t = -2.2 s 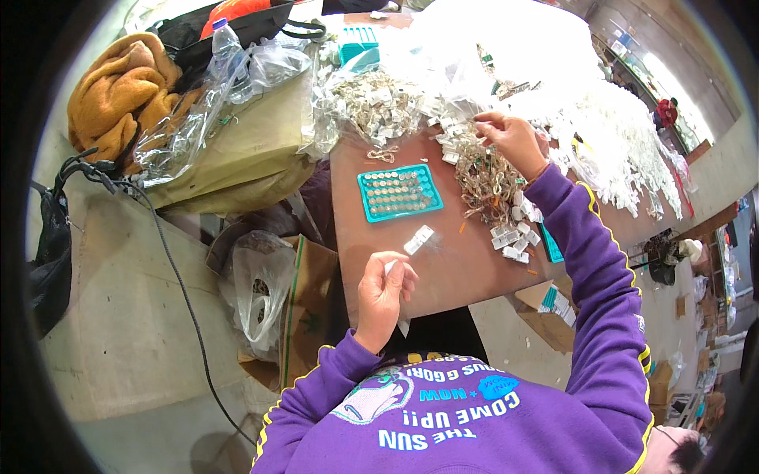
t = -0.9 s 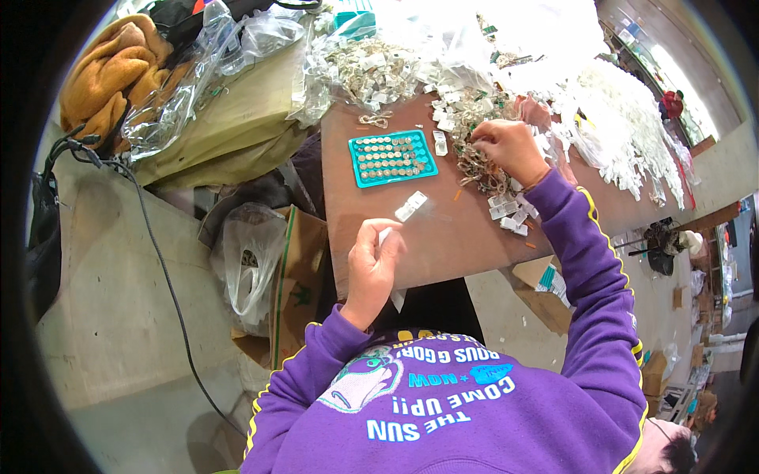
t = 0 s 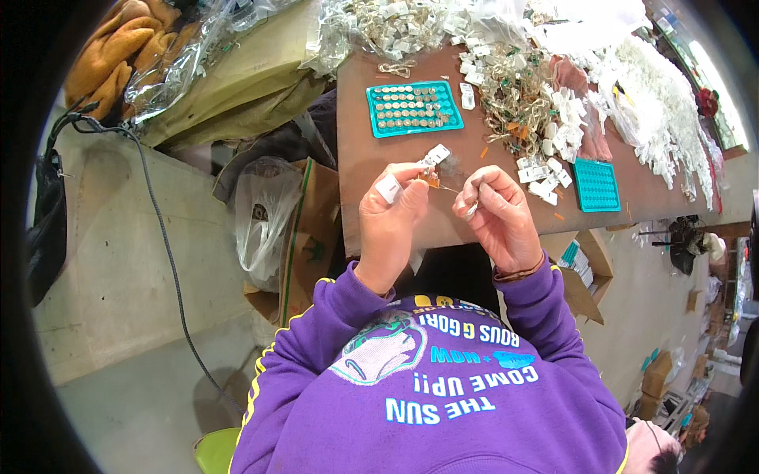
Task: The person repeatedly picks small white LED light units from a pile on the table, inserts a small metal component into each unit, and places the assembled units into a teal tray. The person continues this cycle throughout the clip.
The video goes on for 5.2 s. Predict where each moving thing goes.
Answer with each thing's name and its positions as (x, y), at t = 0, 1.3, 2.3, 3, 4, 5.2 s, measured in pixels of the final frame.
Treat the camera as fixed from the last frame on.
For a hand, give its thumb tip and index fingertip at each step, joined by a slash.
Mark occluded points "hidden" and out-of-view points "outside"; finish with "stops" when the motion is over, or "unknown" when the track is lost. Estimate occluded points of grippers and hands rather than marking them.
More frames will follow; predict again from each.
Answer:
small white hinged plastic case: (389, 187) (422, 193) (435, 191) (439, 196) (417, 172) (415, 157)
coiled LED wire with green circuit board: (454, 193) (460, 198) (452, 230) (465, 241) hidden (428, 209)
left hand: (422, 180)/(428, 167) (429, 196)/(437, 172) (439, 211)/(431, 199) (439, 208)/(429, 201) (401, 176)/(410, 175) (398, 164)/(408, 159)
right hand: (491, 183)/(477, 177) (466, 203)/(463, 198) (451, 211)/(447, 211) (460, 222)/(460, 214) (443, 209)/(439, 198) (454, 120)/(457, 112)

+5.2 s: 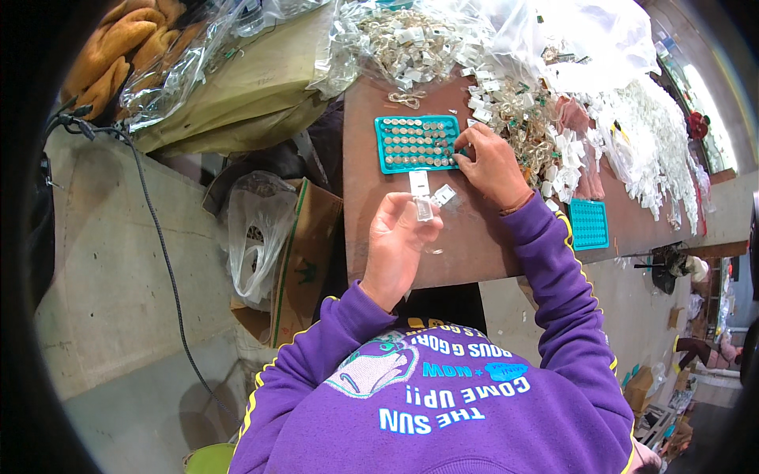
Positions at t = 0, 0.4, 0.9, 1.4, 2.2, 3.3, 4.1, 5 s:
small white hinged plastic case: (422, 198) (422, 196) (423, 196) (431, 195) (423, 194) (430, 196) (423, 195) (451, 240)
coiled LED wire with green circuit board: (433, 250) (436, 249) (432, 247) (436, 250) (433, 247) (432, 249) (430, 248) (450, 277)
left hand: (406, 204)/(415, 198) (406, 205)/(415, 199) (409, 205)/(414, 197) (418, 205)/(421, 200) (408, 201)/(415, 196) (418, 203)/(421, 200) (412, 200)/(418, 195) (433, 228)/(454, 220)
right hand: (459, 155)/(462, 148) (459, 132)/(455, 124) (456, 168)/(454, 161) (440, 219)/(441, 209) (463, 142)/(457, 128) (443, 205)/(446, 195) (439, 218)/(437, 194) (455, 252)/(455, 228)

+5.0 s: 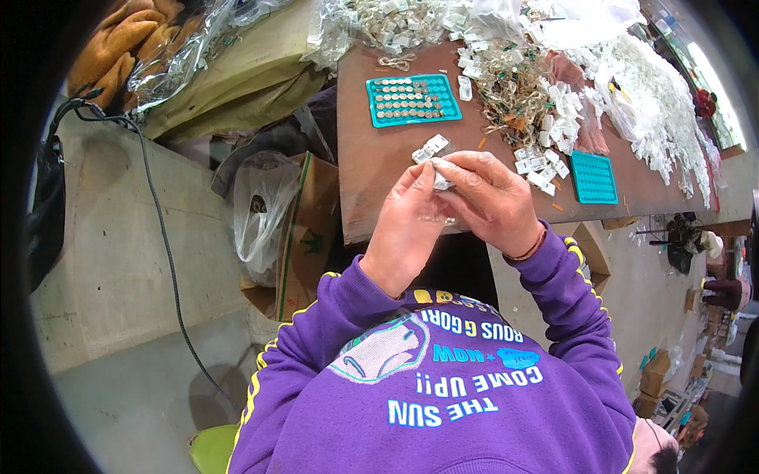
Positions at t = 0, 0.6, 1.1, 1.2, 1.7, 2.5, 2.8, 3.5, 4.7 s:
small white hinged plastic case: (441, 180) (454, 183) (425, 163) (424, 163) (427, 165) (433, 169) (433, 170) (433, 174) hidden
coiled LED wire with green circuit board: (444, 219) (454, 215) (425, 190) (429, 190) (425, 190) (424, 199) (425, 201) (427, 203) hidden
left hand: (422, 168)/(443, 161) (444, 183)/(450, 175) (412, 164)/(416, 152) (412, 164)/(415, 151) (412, 165)/(414, 152) (414, 163)/(426, 153) (415, 162)/(428, 154) (416, 166)/(429, 159) (415, 138)/(412, 125)
right hand: (448, 194)/(443, 164) (459, 195)/(455, 172) (483, 168)/(482, 160) (477, 171)/(478, 164) (482, 152)/(480, 147) (446, 159)/(446, 153) (453, 165)/(455, 159) (450, 171)/(455, 165) (500, 200)/(501, 196)

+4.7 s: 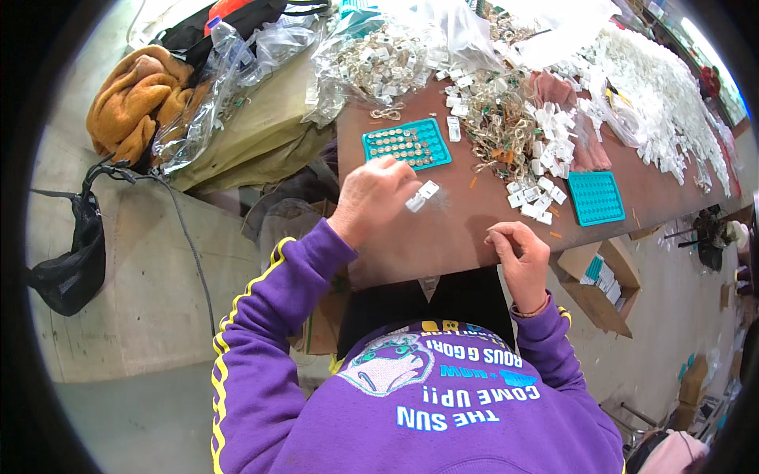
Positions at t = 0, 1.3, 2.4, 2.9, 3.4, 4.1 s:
small white hinged plastic case: (422, 196) (409, 215) (411, 225) (417, 215) (433, 244) (420, 216)
coiled LED wire with green circuit board: hidden (468, 161) (445, 247) (444, 256) (437, 297) (444, 266)
left hand: (411, 185)/(406, 174) (429, 218)/(431, 201) (408, 220)/(420, 203) (415, 232)/(413, 214) (430, 262)/(420, 247) (422, 232)/(412, 227)
right hand: (494, 236)/(495, 233) (487, 151)/(479, 144) (443, 226)/(440, 218) (430, 230)/(426, 230) (432, 258)/(429, 249) (440, 244)/(438, 241)

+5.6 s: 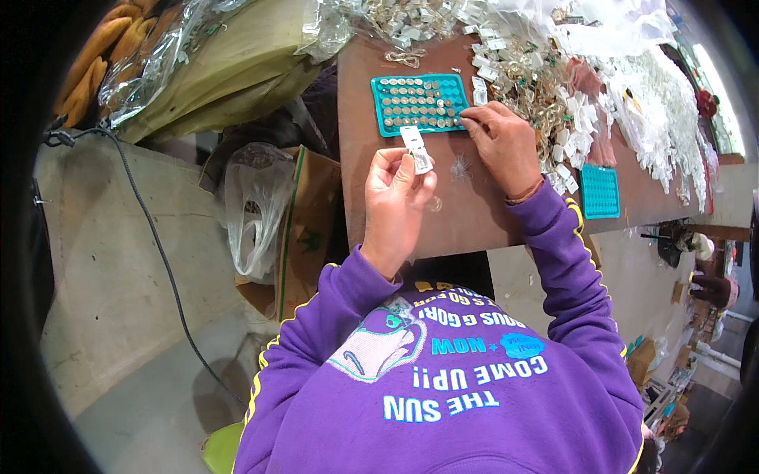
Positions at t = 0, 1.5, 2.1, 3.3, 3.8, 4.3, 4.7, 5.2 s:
small white hinged plastic case: (416, 149) (435, 148) (430, 148) (432, 149) (465, 180) (462, 205) (472, 216) (443, 182)
coiled LED wire with green circuit board: (434, 204) (436, 195) (441, 200) (433, 201) (454, 232) (461, 244) (470, 253) (437, 211)
left hand: (406, 154)/(409, 152) (430, 158)/(429, 154) (421, 153)/(426, 152) (421, 156)/(425, 154) (446, 177)/(461, 169) (443, 201)/(465, 188) (459, 216)/(472, 205) (432, 183)/(435, 163)
right hand: (465, 122)/(469, 116) (449, 162)/(449, 153) (453, 157)/(445, 141) (449, 178)/(441, 155) (466, 174)/(468, 165) (466, 216)/(465, 197) (477, 225)/(478, 213) (498, 181)/(498, 168)

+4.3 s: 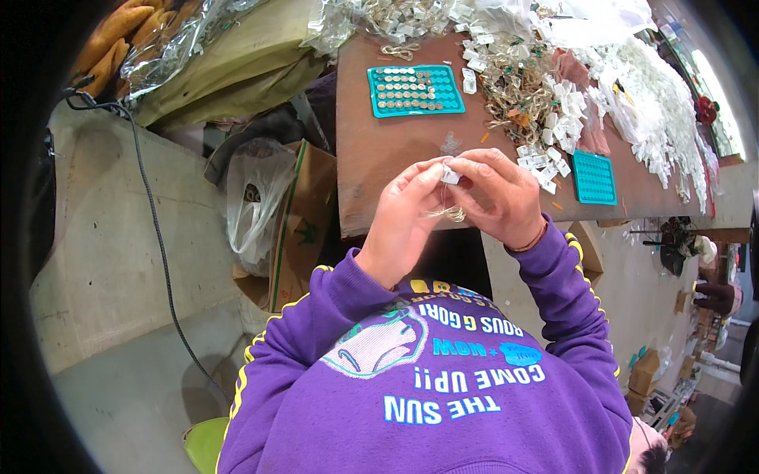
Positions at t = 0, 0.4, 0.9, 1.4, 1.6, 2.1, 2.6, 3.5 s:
small white hinged plastic case: (449, 174) (460, 187) (432, 156) (424, 150) (425, 152) (447, 158) (454, 168) (453, 171)
coiled LED wire with green circuit board: (449, 213) (459, 224) (427, 184) (422, 178) (427, 181) (442, 194) stops
left hand: (431, 170)/(453, 160) (448, 187)/(461, 179) (421, 155)/(424, 139) (412, 155)/(420, 136) (406, 153)/(420, 137) (429, 156)/(442, 144) (439, 159)/(455, 151) (441, 161)/(455, 156)
right hand: (454, 186)/(451, 163) (466, 195)/(465, 179) (488, 161)/(487, 149) (484, 161)/(482, 157) (481, 165)/(473, 161) (471, 179)/(470, 173) (474, 165)/(477, 158) (467, 170)/(471, 163)

